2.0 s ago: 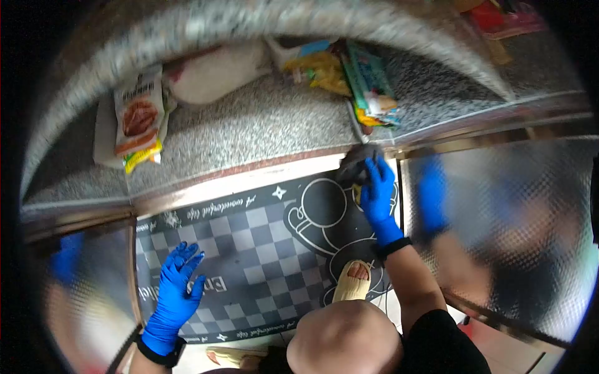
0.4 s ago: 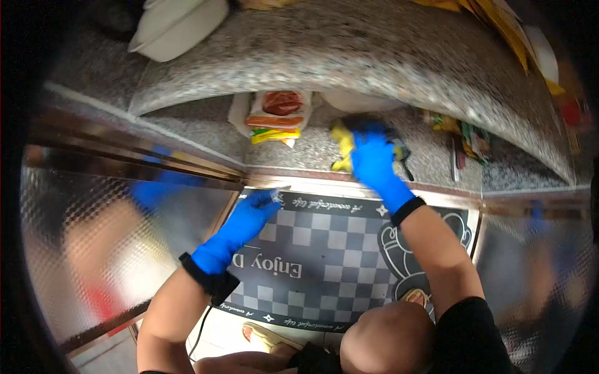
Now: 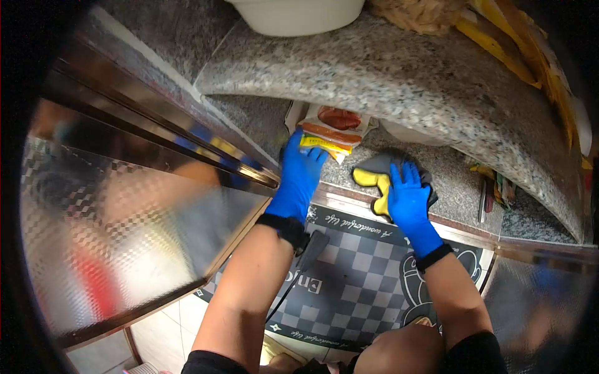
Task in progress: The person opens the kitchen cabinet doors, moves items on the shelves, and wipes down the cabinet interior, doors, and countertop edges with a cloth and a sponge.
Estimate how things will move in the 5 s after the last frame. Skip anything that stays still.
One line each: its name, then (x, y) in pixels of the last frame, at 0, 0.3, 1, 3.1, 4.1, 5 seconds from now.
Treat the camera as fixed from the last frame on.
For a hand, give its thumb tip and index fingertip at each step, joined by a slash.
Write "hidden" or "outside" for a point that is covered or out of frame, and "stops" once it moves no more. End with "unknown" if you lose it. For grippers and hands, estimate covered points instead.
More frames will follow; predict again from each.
yellow and grey cleaning cloth: (388, 180) (344, 160) (426, 218) (357, 219) (405, 215) (305, 205)
left hand: (295, 132)/(306, 129) (327, 108)/(313, 87) (285, 189)/(299, 187) (288, 321)/(293, 301) (277, 300)/(282, 282) (285, 318)/(287, 295)
right hand: (384, 192)/(386, 168) (319, 155)/(320, 141) (420, 238)/(408, 222) (362, 231)/(359, 217) (394, 231)/(388, 218) (310, 218)/(299, 200)

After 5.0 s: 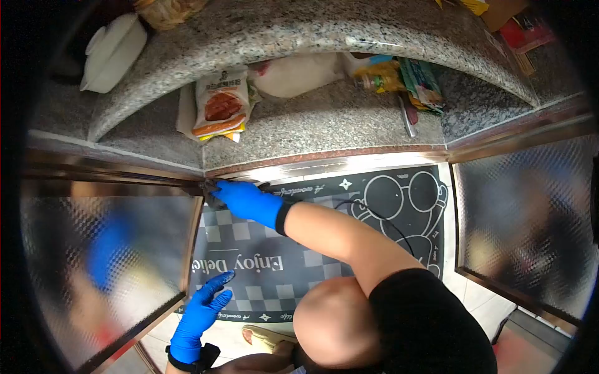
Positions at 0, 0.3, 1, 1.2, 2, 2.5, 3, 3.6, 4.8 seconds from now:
yellow and grey cleaning cloth: (221, 191) (269, 210) (278, 153) (208, 168) (129, 263) hidden hidden (115, 292) (193, 225)
metal cabinet door, left-hinged: (108, 262) (108, 262) (108, 262) (108, 262) hidden (50, 297) hidden hidden (60, 289)
left hand: (229, 294)/(227, 273) (206, 275)/(205, 256) (175, 346)/(174, 332) (159, 371)/(158, 360) unknown
right hand: (229, 200)/(215, 189) (258, 201)/(248, 204) (283, 172)/(270, 148) (217, 172)/(205, 156) (136, 290)/(135, 252) unknown

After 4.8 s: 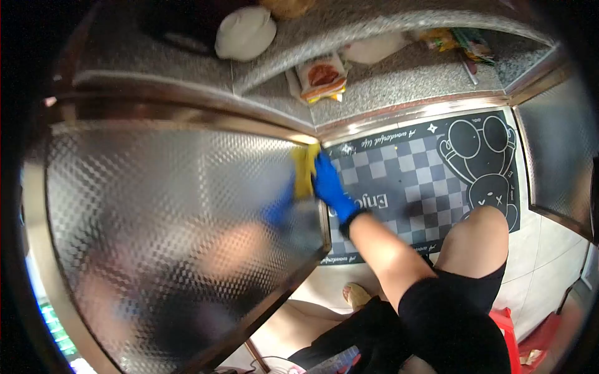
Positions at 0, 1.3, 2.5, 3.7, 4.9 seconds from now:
yellow and grey cleaning cloth: (312, 168) (149, 257) (179, 332) (306, 234) hidden
metal cabinet door, left-hinged: (178, 229) (166, 244) (141, 245) (160, 231) (202, 173)
left hand: outside/(82, 358) outside/(91, 365) outside (108, 337)/(104, 335) unknown
right hand: (314, 178)/(316, 162) (194, 294)/(181, 268) (201, 352)/(185, 354) (312, 245)/(306, 244) unknown

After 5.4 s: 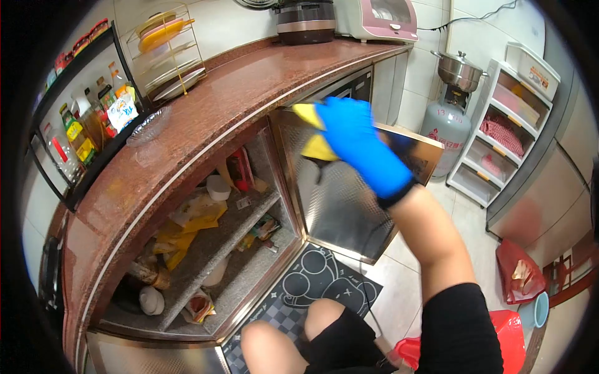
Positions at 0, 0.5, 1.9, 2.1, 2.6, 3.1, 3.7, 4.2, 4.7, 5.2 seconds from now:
yellow and grey cleaning cloth: (318, 133) (327, 266) (275, 194) (281, 142) (304, 208) (298, 180) (292, 203) (337, 269) (318, 257) (307, 243)
metal cabinet door, right-hinged: (351, 187) (351, 187) (315, 197) (320, 196) (316, 200) (322, 197) (302, 217) (312, 208) (339, 214) (340, 219)
left hand: outside/(132, 370) (305, 275)/(321, 261) (286, 189)/(286, 186) (288, 150)/(282, 142) (309, 224)/(296, 208) (310, 185)/(294, 170) (304, 213)/(284, 193) (350, 276)/(336, 266) (323, 264)/(320, 259) (313, 249)/(312, 245)
right hand: (325, 127)/(322, 112) (400, 234)/(397, 211) (406, 267)/(407, 232) (402, 259)/(413, 230) (407, 261)/(422, 234) (406, 248)/(423, 224) (370, 286)/(383, 233) (401, 238)/(422, 204) (415, 273)/(433, 246) (414, 285)/(429, 256)

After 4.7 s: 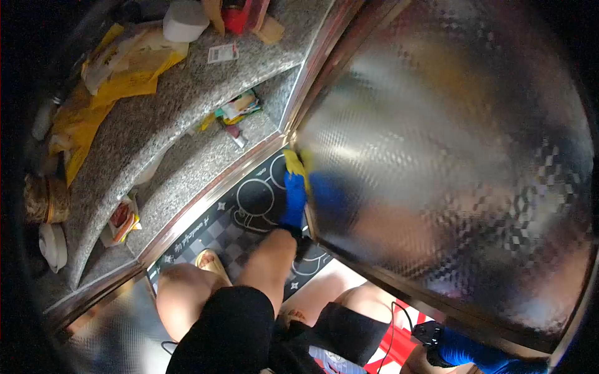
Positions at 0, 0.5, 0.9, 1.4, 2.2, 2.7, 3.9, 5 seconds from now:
yellow and grey cleaning cloth: (295, 168) (288, 145) (300, 231) (438, 336) outside (505, 318) (321, 229) (338, 82)
metal cabinet door, right-hinged: (445, 173) (433, 182) (482, 215) (555, 231) (495, 317) (497, 299) (437, 231) (192, 33)
left hand: (299, 180)/(296, 171) (295, 156)/(295, 150) (302, 229)/(307, 225) (430, 362)/(448, 312) unknown
right hand: (510, 346)/(530, 313) (495, 350)/(515, 315) (505, 351)/(521, 307) unknown

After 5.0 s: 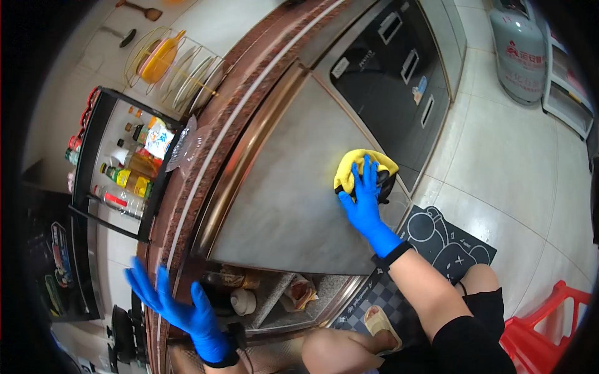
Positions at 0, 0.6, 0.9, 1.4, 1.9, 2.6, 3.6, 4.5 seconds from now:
yellow and grey cleaning cloth: (365, 174) (319, 180) (314, 173) (335, 212) (349, 237) (404, 216) (356, 150) (216, 245)
metal cabinet door, left-hinged: (262, 355) (262, 355) (262, 355) (262, 355) (262, 355) (262, 355) (262, 355) outside
left hand: (194, 278)/(161, 260) (173, 270)/(158, 234) (166, 272)/(150, 240) unknown
right hand: (333, 198)/(346, 167) (290, 198)/(287, 179) (300, 205)/(289, 188) unknown

